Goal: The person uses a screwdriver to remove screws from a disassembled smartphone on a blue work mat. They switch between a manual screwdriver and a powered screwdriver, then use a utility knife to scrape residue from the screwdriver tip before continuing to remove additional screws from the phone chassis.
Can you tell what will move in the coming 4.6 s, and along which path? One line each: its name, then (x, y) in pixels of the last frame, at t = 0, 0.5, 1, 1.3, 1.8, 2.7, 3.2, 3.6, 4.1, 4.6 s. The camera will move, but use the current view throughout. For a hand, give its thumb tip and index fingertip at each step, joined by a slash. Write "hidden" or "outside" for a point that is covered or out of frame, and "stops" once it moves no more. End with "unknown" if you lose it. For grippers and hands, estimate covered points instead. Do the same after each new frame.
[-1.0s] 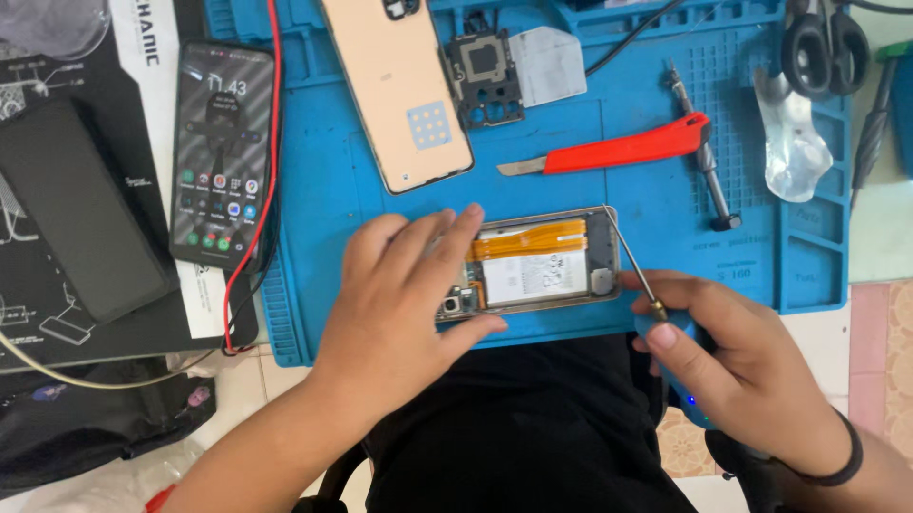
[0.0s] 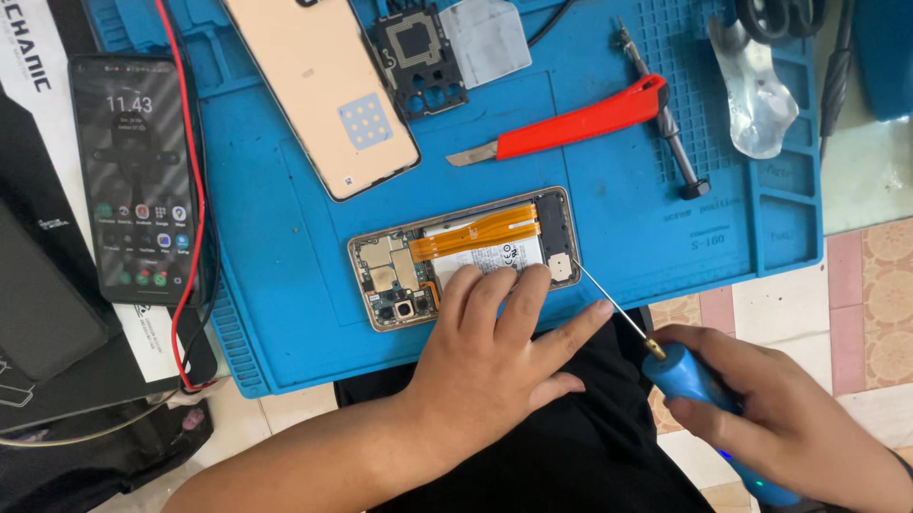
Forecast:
blue electric rotary screwdriver tool: (682, 379) (659, 379) (641, 374) (630, 371) (614, 363) (610, 357) (608, 367) (606, 365) (633, 359) (638, 360)
left hand: (579, 393)/(606, 306) (576, 384)/(607, 298) (574, 383)/(605, 301) (575, 382)/(605, 303) (571, 372)/(594, 302) (562, 360)/(586, 301) (563, 360)/(588, 301) (562, 362)/(585, 301) (563, 295)/(562, 252) (559, 287)/(551, 233)
right hand: (681, 414)/(661, 347) (657, 415)/(641, 349) (636, 404)/(631, 338) (624, 399)/(621, 338) (605, 387)/(604, 329) (597, 382)/(597, 328) (596, 393)/(601, 334) (596, 388)/(599, 332) (625, 390)/(627, 330) (633, 392)/(628, 326)

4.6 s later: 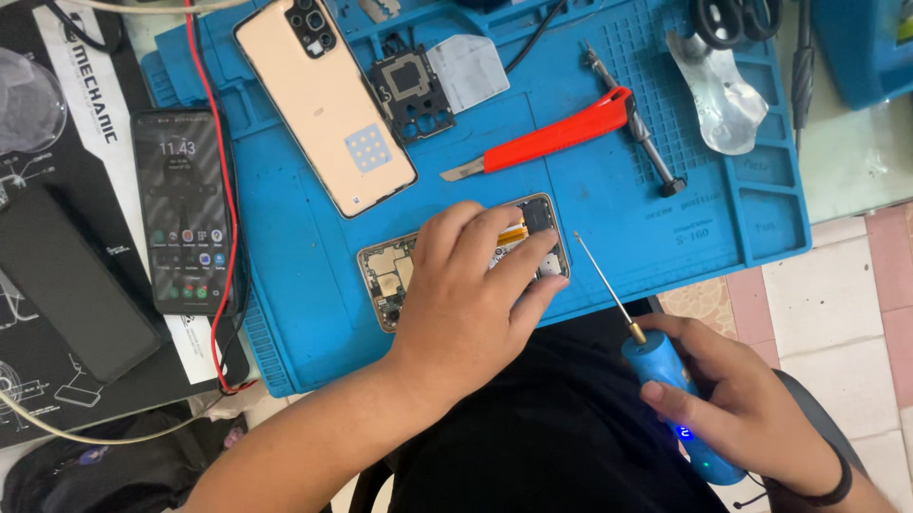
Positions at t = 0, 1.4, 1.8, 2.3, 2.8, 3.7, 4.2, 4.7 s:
blue electric rotary screwdriver tool: (655, 362) (761, 319) (777, 325) (756, 265) (741, 240) (690, 228) (662, 230) (639, 227)
left hand: (560, 289)/(549, 238) (202, 353)/(209, 376) (175, 351)/(163, 343) (273, 442)/(264, 460) (462, 339)/(435, 304) (527, 269)/(482, 218) (528, 267)/(483, 217) (530, 265)/(466, 176)
right hand: (651, 395)/(642, 328) (744, 343)/(690, 292) (777, 363)/(746, 286) (747, 305)/(731, 225) (726, 279)/(724, 199) (690, 263)/(675, 190) (666, 262)/(649, 188) (646, 264)/(627, 189)

